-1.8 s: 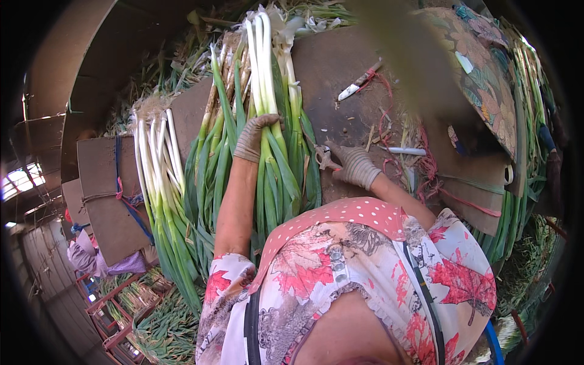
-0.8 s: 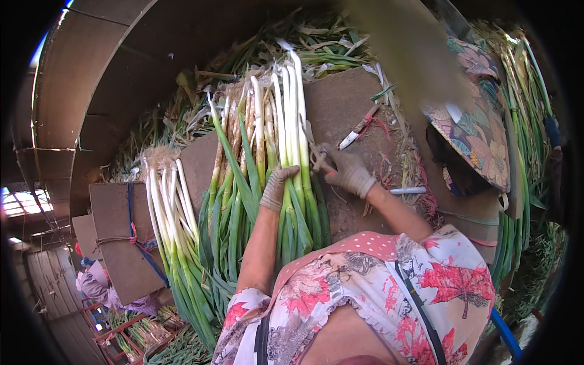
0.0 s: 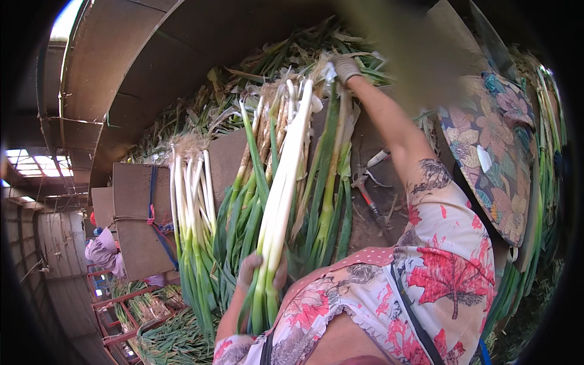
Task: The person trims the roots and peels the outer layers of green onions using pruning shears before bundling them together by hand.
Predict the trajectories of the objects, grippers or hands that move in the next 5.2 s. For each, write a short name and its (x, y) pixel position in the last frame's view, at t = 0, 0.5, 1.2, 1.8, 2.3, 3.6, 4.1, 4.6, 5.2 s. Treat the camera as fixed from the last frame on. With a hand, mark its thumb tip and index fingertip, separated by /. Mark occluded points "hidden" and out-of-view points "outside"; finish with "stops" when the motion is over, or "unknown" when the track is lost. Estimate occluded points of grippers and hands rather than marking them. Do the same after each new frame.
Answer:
red-handled pruning shears: (361, 183) (361, 183) (361, 183) (361, 183) (361, 183) (342, 238) (336, 176) (338, 149) (360, 219)
bunch of green onions: (273, 237) (274, 252) (264, 265) (265, 261) (258, 280) hidden hidden hidden hidden
bunch of green onions: hidden hidden hidden hidden hidden (331, 192) (327, 194) (310, 207) (292, 172)
left hand: (258, 254)/(284, 246) (277, 271)/(272, 251) (253, 278)/(280, 270) (259, 283)/(279, 278) (246, 290)/(262, 283) (332, 197)/(324, 180) (329, 203)/(322, 187) (315, 213)/(316, 202) (299, 175)/(297, 163)
right hand: (360, 56)/(361, 54) (294, 134)/(290, 113) (283, 148)/(279, 151) (309, 117)/(314, 94) (309, 104)/(308, 99) (359, 242)/(359, 213) (348, 184)/(352, 156) (349, 163)/(352, 142) (363, 219)/(367, 189)

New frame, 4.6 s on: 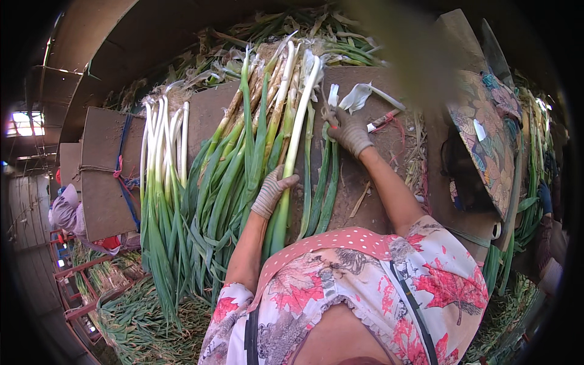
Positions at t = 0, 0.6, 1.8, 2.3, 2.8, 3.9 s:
red-handled pruning shears: (328, 113) (350, 178) (308, 73) (354, 128) (301, 207) (300, 191)
bunch of green onions: (288, 172) (277, 130) (290, 151) (201, 139) (250, 156) (247, 162)
left hand: (294, 177)/(294, 168) (286, 133)/(283, 122) (297, 168)/(278, 151) (217, 138)/(216, 120) (259, 160)/(258, 153) (254, 167)/(252, 159)
right hand: (331, 133)/(336, 114) (342, 189)/(348, 159) (310, 84)/(320, 76) (347, 145)/(355, 122) (315, 216)/(311, 189) (310, 205)/(307, 177)

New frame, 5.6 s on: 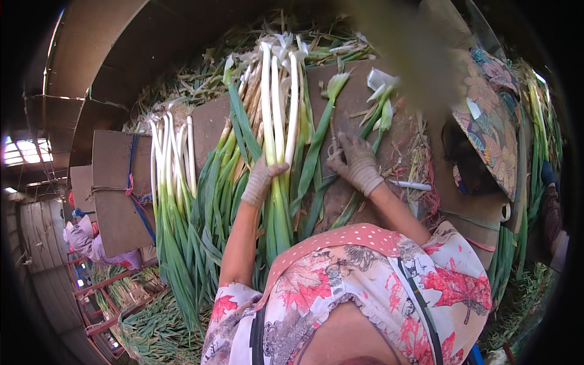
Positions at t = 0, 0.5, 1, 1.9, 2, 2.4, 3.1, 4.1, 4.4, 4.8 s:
red-handled pruning shears: (336, 151) (345, 159) (345, 159) (345, 159) (345, 159) (345, 159) (345, 159) hidden hidden (351, 171)
bunch of green onions: (276, 160) (265, 194) (271, 199) (271, 197) (267, 201) (267, 206) (187, 337) (173, 212) (173, 212) hidden
pile of unpeeled green onions: (233, 178) (233, 178) (233, 178) (233, 178) (233, 178) (233, 178) (233, 178) (269, 183) (278, 181) (249, 177)
left hand: (286, 167)/(284, 153) (270, 196)/(275, 183) (277, 202)/(277, 187) (276, 202)/(280, 190) (270, 206)/(276, 194) (272, 207)/(279, 194) (205, 346)/(195, 328) (210, 165)/(208, 159) (237, 217)/(250, 217) (216, 236)/(206, 231)
right hand: (325, 157)/(337, 129) (359, 25)/(354, 35) (348, 21)/(354, 27) (302, 70)/(308, 65) (335, 45)/(341, 44) (274, 115)/(268, 100) (280, 76)/(271, 65) (345, 146)/(354, 115) (355, 174)/(363, 141) (353, 190)/(360, 155)

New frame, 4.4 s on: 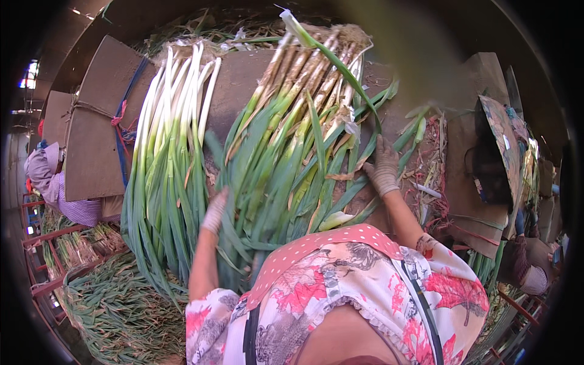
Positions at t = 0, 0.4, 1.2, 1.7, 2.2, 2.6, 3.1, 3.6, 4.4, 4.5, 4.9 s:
red-handled pruning shears: hidden (369, 160) (356, 177) (358, 164) (350, 181) (327, 94) (329, 116) (334, 118) (339, 103) (351, 135) (371, 197)
single green onion: hidden hidden hidden (300, 147) (301, 140) (305, 142) (302, 151) (308, 162) (303, 167) (306, 164) (298, 162)
pile of unpeeled green onions: (283, 155) (269, 141) stops
loose green onion leaf: (339, 64) (339, 64) (329, 85) hidden hidden hidden hidden hidden hidden hidden hidden
left hand: (225, 188)/(235, 191) (207, 205)/(194, 198) (303, 112)/(290, 109) (301, 148)/(291, 133) (306, 145)/(293, 127) (304, 149)/(303, 136) (303, 150)/(311, 157) (305, 161)/(319, 171) (296, 165)/(305, 163) (300, 168)/(306, 160) (293, 163)/(291, 152)
right hand: (364, 165)/(381, 135) (362, 179)/(377, 147) (355, 185)/(353, 159) (350, 180)/(351, 147) (346, 198)/(341, 167) (326, 113)/(329, 96) (329, 136)/(329, 109) (331, 133)/(333, 112) (334, 118)/(335, 99) (345, 150)/(341, 123) (360, 215)/(347, 182)

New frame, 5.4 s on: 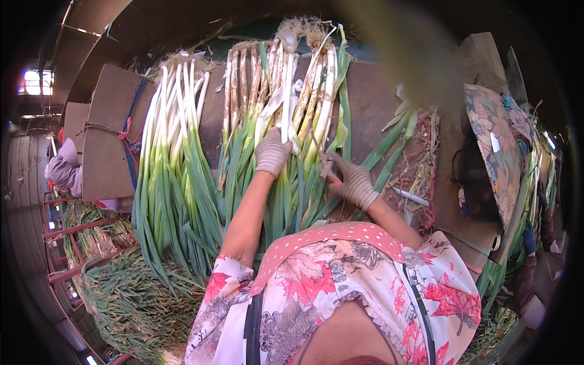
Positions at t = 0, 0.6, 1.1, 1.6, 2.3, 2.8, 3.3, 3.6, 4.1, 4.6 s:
red-handled pruning shears: (327, 169) (330, 140) (330, 140) (330, 140) (345, 154) (321, 189) (316, 179) (318, 153) (325, 176) (324, 126)
single green onion: (285, 141) (249, 171) (137, 154) (57, 201) hidden hidden hidden hidden hidden hidden
bunch of green onions: hidden hidden hidden hidden hidden hidden (292, 152) (287, 166) (280, 158) (289, 154)
thin pale onion stalk: hidden hidden hidden (249, 79) (261, 86) (293, 48) hidden hidden hidden hidden
left hand: (290, 142)/(277, 131) (251, 182)/(251, 166) (137, 163)/(133, 147) (56, 209)/(50, 197) (251, 108)/(253, 97) outside (296, 162)/(283, 148) (290, 178)/(280, 160) (292, 163)/(289, 156) (292, 162)/(279, 151)
right hand: (330, 185)/(333, 155) (303, 87)/(307, 95) (386, 47)/(401, 29) (304, 116)/(304, 92) (350, 180)/(366, 151) (333, 202)/(334, 171) (325, 193)/(325, 166) (325, 164)/(326, 138) (331, 186)/(332, 156) (326, 137)/(331, 120)

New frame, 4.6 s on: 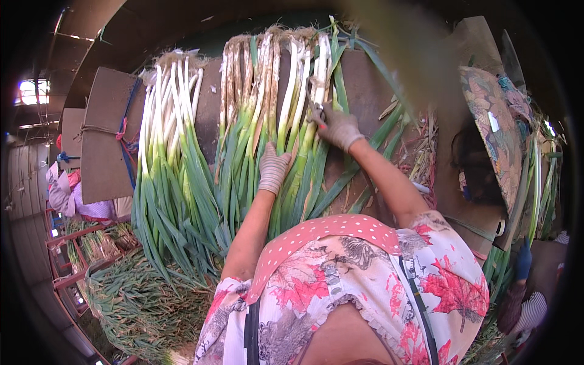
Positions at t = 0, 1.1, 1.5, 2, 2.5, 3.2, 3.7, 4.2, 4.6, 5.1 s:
red-handled pruning shears: (317, 114) (326, 200) (323, 134) (327, 166) (327, 77) (333, 155) (343, 140) stops
bunch of green onions: (285, 146) (280, 155) (289, 151) (295, 156) (298, 149) (273, 138) (262, 188) (210, 223) (260, 215) (257, 227)
left hand: (288, 154)/(275, 144) (284, 156)/(287, 151) (291, 158)/(276, 148) (297, 163)/(278, 149) (299, 164)/(291, 153) (276, 149)/(267, 126) (264, 199)/(271, 189) (214, 252)/(227, 235) (259, 232)/(270, 217) (258, 245)/(264, 228)
right hand: (321, 127)/(326, 109) (336, 216)/(331, 186) (331, 149)/(334, 120) (335, 184)/(338, 156) (333, 96)/(335, 76) (332, 172)/(342, 139) (319, 47)/(321, 39) (316, 48)/(318, 42) (283, 83)/(285, 75) (365, 47)/(367, 49)

